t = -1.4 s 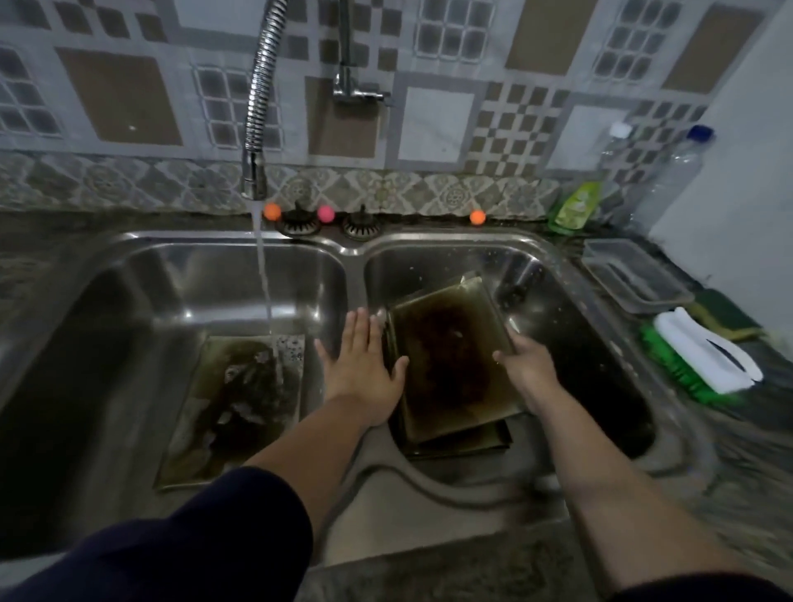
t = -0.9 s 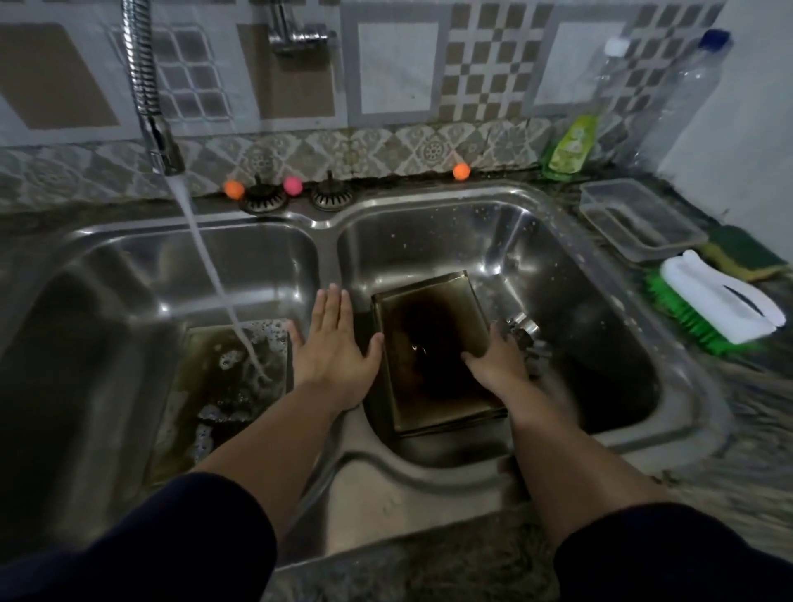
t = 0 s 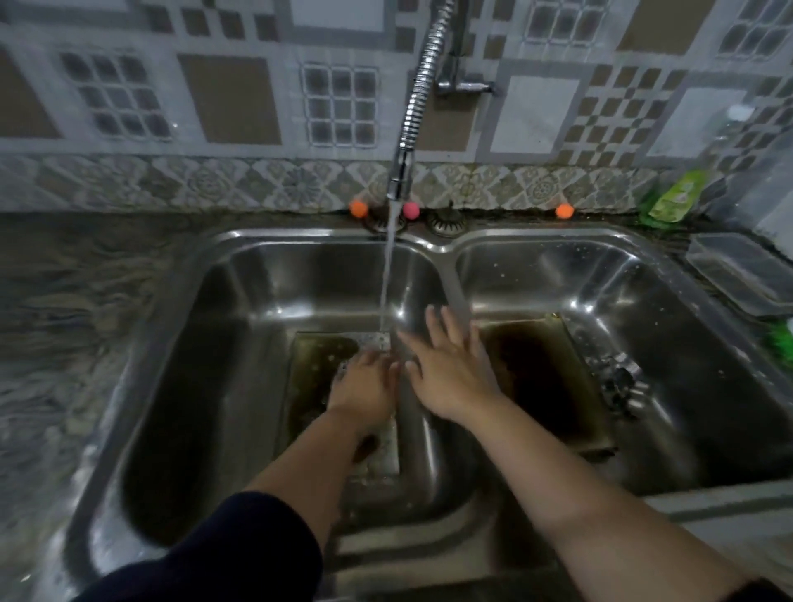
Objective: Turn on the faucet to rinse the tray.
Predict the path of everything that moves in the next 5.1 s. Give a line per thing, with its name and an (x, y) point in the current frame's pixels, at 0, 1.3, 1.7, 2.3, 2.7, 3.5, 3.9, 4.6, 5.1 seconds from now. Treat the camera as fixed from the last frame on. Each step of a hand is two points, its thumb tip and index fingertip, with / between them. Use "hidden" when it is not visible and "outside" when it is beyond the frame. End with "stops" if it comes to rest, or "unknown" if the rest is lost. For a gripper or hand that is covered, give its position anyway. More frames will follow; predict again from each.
stained metal baking tray: (337, 400) (339, 386) (358, 381) (389, 290) (369, 364) (346, 266) (336, 327) (531, 253) (580, 345)
left hand: (399, 364)/(397, 355) (293, 355)/(294, 332) (300, 367)/(311, 346) (367, 339)/(368, 293) (403, 276)/(403, 242) (322, 321)/(318, 282) (256, 336)/(263, 321) (467, 320)/(460, 308) (513, 359)/(476, 316)
right hand: (406, 357)/(397, 319) (374, 385)/(373, 353) (403, 351)/(398, 315) (376, 227)/(381, 241) (443, 256)/(376, 276) (352, 202)/(340, 228) (387, 310)/(406, 292) (597, 229)/(582, 170) (627, 333)/(620, 292)

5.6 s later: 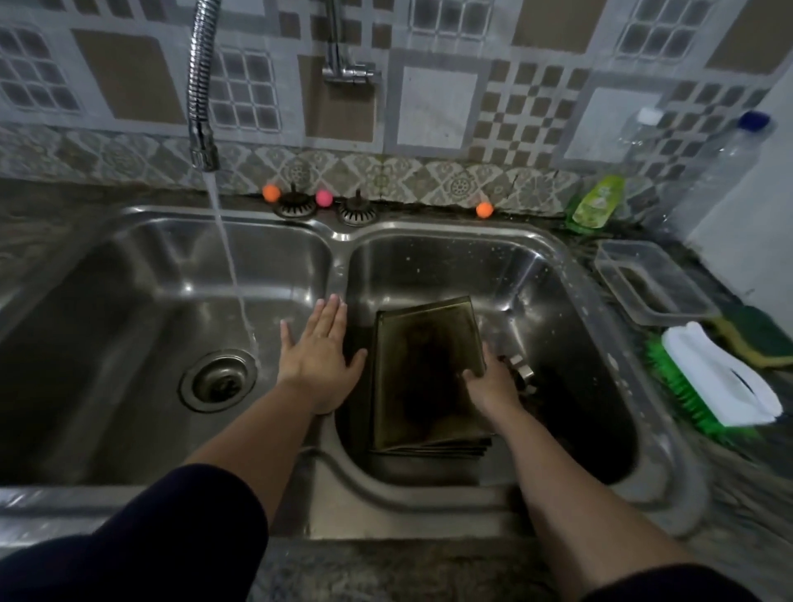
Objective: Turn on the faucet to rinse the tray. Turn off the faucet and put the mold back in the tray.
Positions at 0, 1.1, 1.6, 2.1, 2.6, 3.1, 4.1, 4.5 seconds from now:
bunch of metal cookie molds: (519, 375) (519, 375) (519, 375) (519, 375) (519, 375) (519, 375) (519, 360) (479, 315)
flexible chrome faucet spout: (200, 68) outside outside outside (235, 129) stops
chrome faucet lever: (375, 76) (375, 76) (371, 67) (370, 58) (378, 62) stops
left hand: (363, 344)/(339, 297) (210, 80)/outside (236, 93)/outside (254, 99)/outside (334, 193)/(367, 135) (488, 357)/(490, 325) (510, 363)/(513, 344) (472, 322)/(465, 293)
right hand: (465, 369)/(483, 338) (357, 146)/(382, 111) (358, 40)/(371, 32) (354, 12)/(391, 13) (398, 124)/(415, 126) (517, 351)/(516, 331) (517, 374)/(530, 354) (481, 331)/(477, 306)

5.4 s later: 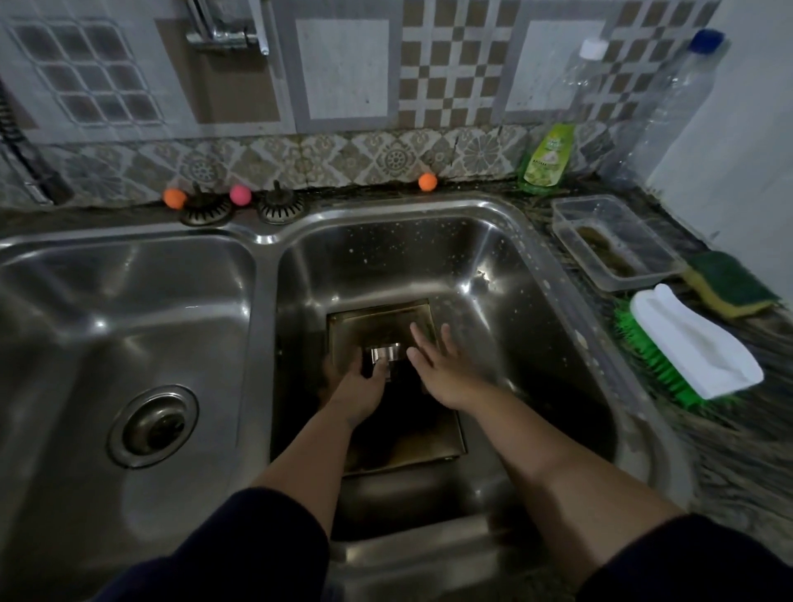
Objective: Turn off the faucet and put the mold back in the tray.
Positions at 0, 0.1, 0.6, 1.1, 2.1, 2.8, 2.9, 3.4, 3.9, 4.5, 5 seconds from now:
stained metal baking tray: (393, 387) (393, 387) (393, 387) (397, 387) (394, 297) (390, 160) (391, 142) (388, 67) (351, 2) (352, 185) (363, 377)
bunch of metal cookie molds: (388, 362) (392, 366) (392, 366) (393, 364) (385, 289) (380, 158) (382, 143) (376, 65) (343, 33) (320, 203) (324, 378)
left hand: (388, 352)/(361, 344) (384, 357)/(349, 338) (379, 357)/(340, 337) (389, 363)/(365, 342) (379, 292)/(355, 247) (390, 181)/(291, 91) (391, 166)/(281, 70) (391, 103)/outside (371, 78)/outside (341, 218)/(224, 115) (332, 356)/(269, 302)
right hand: (407, 349)/(412, 323) (413, 347)/(422, 322) (409, 376)/(433, 326) (399, 388)/(425, 339) (399, 312)/(426, 244) (411, 188)/(450, 69) (412, 175)/(456, 48) (415, 114)/outside (399, 53)/outside (377, 209)/(404, 74) (361, 372)/(401, 306)

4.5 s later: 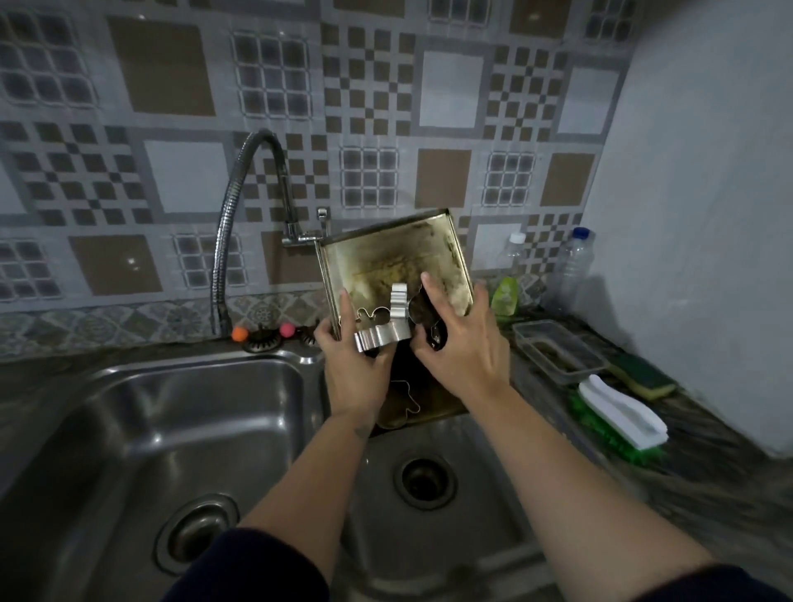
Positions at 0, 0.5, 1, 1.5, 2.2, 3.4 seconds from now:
stained metal baking tray: (400, 317) (404, 443) outside outside outside outside
stained metal baking tray: hidden (415, 543) outside outside outside outside
stained metal baking tray: hidden (419, 553) outside outside outside outside
bunch of metal cookie molds: (393, 325) (387, 428) outside outside outside outside
left hand: (393, 335)/(337, 286) (387, 422)/(337, 393) (259, 582)/(208, 522) outside outside outside
right hand: (415, 328)/(428, 269) (409, 427)/(426, 389) (338, 560)/(350, 487) outside/(58, 568) outside outside/(10, 360)

